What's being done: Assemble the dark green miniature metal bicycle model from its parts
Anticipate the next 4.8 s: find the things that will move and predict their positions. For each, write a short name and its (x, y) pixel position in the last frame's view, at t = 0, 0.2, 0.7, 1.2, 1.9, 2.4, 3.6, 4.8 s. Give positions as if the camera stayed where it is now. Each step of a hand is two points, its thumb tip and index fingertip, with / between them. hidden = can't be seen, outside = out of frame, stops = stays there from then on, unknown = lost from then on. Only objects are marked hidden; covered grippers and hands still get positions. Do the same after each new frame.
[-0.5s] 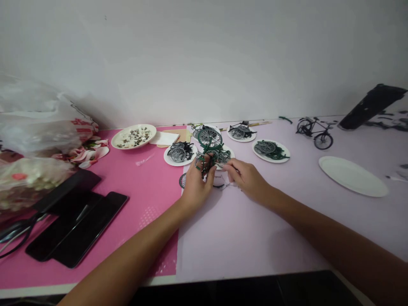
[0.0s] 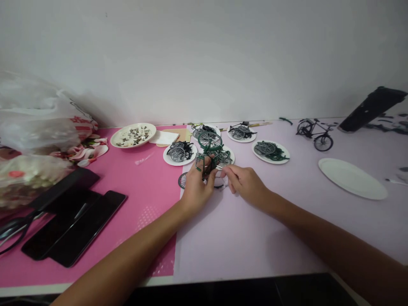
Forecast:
dark green miniature bicycle frame with wheel: (208, 153) (209, 153) (206, 153) (213, 155) (221, 157) (221, 157) (196, 150) (217, 157)
left hand: (215, 170)/(214, 157) (216, 170)/(213, 158) (217, 165)/(213, 161) (218, 168)/(217, 164) (221, 172)/(215, 170) (220, 172)/(216, 170) (206, 161)/(199, 159) (228, 178)/(221, 169)
right hand: (224, 168)/(222, 180) (224, 169)/(225, 181) (231, 163)/(228, 168) (226, 165)/(224, 161) (222, 170)/(219, 164) (221, 175)/(221, 173) (229, 173)/(230, 173) (225, 169)/(231, 171)

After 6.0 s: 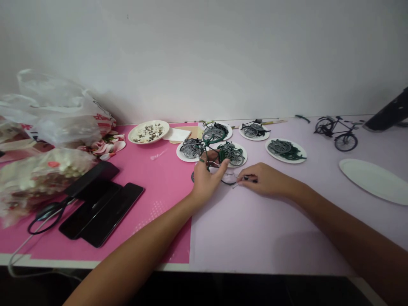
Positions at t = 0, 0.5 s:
left hand: (227, 159)/(219, 154) (219, 154)/(211, 153)
right hand: (239, 183)/(240, 186) (231, 184)/(229, 181)

